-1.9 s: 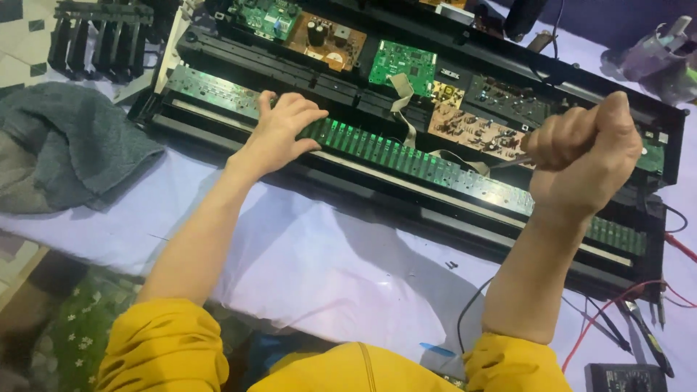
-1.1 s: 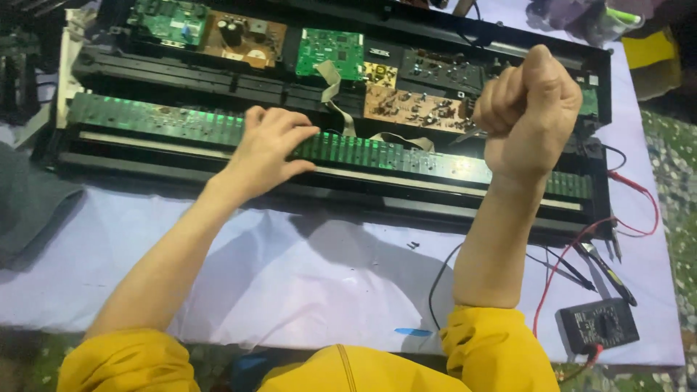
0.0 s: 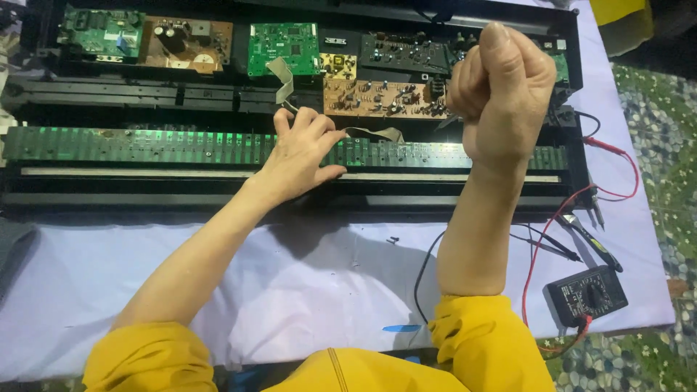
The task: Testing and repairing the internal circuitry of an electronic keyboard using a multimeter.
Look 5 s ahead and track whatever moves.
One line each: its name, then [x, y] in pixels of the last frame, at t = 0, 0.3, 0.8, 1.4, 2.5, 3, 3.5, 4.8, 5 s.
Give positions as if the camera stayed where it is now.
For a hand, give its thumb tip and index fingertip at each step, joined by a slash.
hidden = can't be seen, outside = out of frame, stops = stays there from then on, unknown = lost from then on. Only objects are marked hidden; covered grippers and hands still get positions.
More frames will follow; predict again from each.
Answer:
screwdriver with gold-capped handle: [454, 115] [456, 113] [554, 91] [521, 146] [602, 141] [541, 154] [536, 150] [468, 160] [468, 160]
left hand: [341, 172]/[341, 131] [342, 172]/[342, 132] [353, 173]/[359, 125] [395, 168]/[400, 139] [371, 172]/[385, 133] [367, 173]/[379, 140] [354, 167]/[354, 136] [354, 172]/[361, 145] [354, 173]/[364, 141]
right hand: [494, 37]/[479, 92] [504, 33]/[482, 82] [525, 66]/[517, 61] [490, 165]/[499, 135] [574, 144]/[579, 130] [516, 178]/[529, 147] [509, 165]/[520, 134] [426, 175]/[428, 143] [427, 175]/[429, 144]

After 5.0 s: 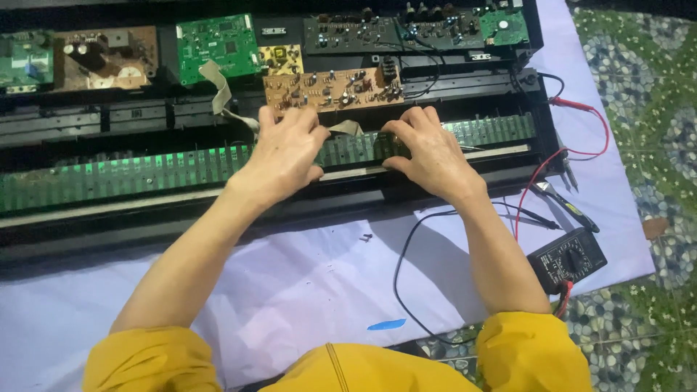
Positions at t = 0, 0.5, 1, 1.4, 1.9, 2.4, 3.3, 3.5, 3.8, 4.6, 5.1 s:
screwdriver with gold-capped handle: [429, 145] [409, 183] [395, 191] [387, 193] [397, 193] [393, 194] [416, 159] [418, 157] [417, 158] [408, 155] [409, 153]
left hand: [315, 174]/[319, 139] [301, 228]/[295, 185] [304, 212]/[312, 198] [303, 206]/[310, 196] [288, 214]/[291, 202] [309, 224]/[315, 199] [281, 176]/[280, 139] [283, 177]/[280, 140] [285, 176]/[280, 142] [206, 61]/[189, 43] [195, 63]/[174, 48]
right hand: [390, 165]/[387, 132] [367, 207]/[370, 177] [362, 215]/[362, 193] [369, 214]/[368, 188] [373, 214]/[379, 188] [374, 213]/[376, 186] [371, 163]/[373, 133] [371, 164]/[373, 133] [369, 165]/[373, 134] [363, 163]/[373, 133] [361, 164]/[372, 131]

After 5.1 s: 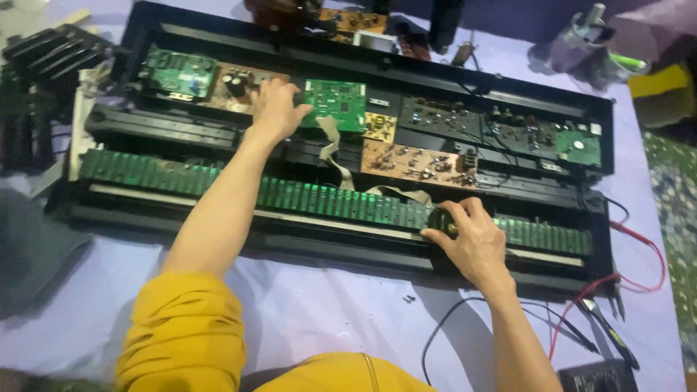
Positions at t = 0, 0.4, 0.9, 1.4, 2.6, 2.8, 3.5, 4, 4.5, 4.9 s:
left hand: [309, 108]/[297, 93] [289, 101]/[284, 90] [263, 82]/[245, 63] [254, 78]/[245, 68] [361, 222]/[369, 201] [362, 221]/[369, 201] [371, 223]/[370, 201] [375, 225]/[374, 201] stops

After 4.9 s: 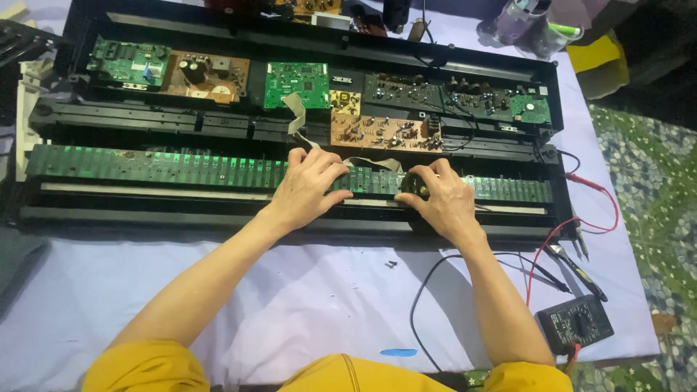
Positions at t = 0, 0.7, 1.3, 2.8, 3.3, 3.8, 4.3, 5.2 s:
left hand: [350, 193]/[345, 171] [306, 160]/[302, 158] [291, 146]/[291, 141] [287, 142]/[285, 140] [266, 138]/[264, 136] [263, 145]/[263, 140] [302, 168]/[299, 160] [296, 159]/[301, 155]

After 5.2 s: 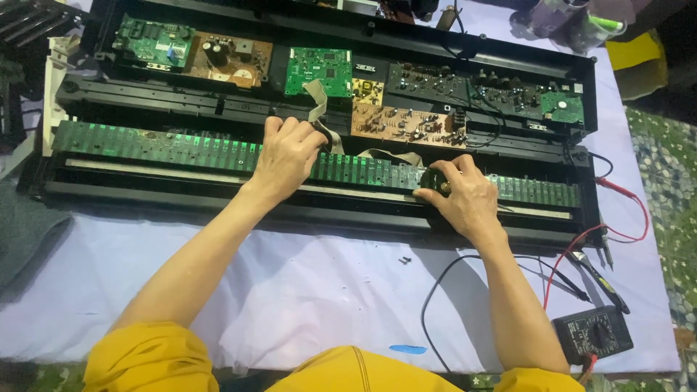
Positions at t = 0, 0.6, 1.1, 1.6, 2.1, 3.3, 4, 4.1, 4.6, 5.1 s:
left hand: [315, 148]/[320, 144] [325, 148]/[323, 145] [327, 147]/[325, 145] [327, 149]/[326, 144] [328, 149]/[326, 146] [357, 186]/[359, 166] [365, 177]/[361, 175] [363, 175]/[359, 172] stops

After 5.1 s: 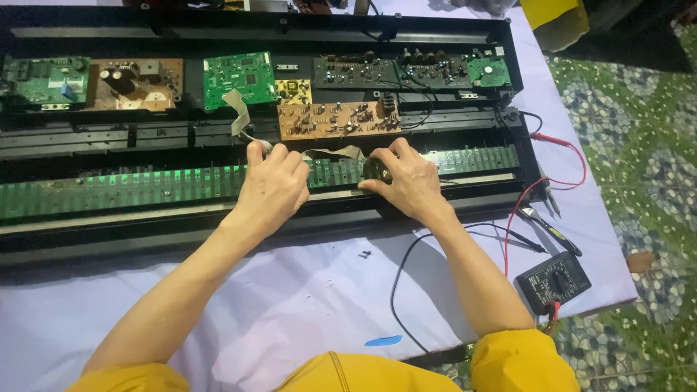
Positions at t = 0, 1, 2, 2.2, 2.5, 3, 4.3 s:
left hand: [300, 182]/[296, 177] [304, 185]/[307, 176] [303, 185]/[309, 178] [300, 186]/[305, 174] [300, 175]/[302, 162] [310, 175]/[313, 165] [321, 186]/[310, 157]
right hand: [361, 186]/[375, 158] [361, 185]/[374, 158] [362, 185]/[374, 158] [361, 184]/[374, 158] [360, 185]/[373, 159] [360, 185]/[374, 159] [383, 169]/[381, 149]

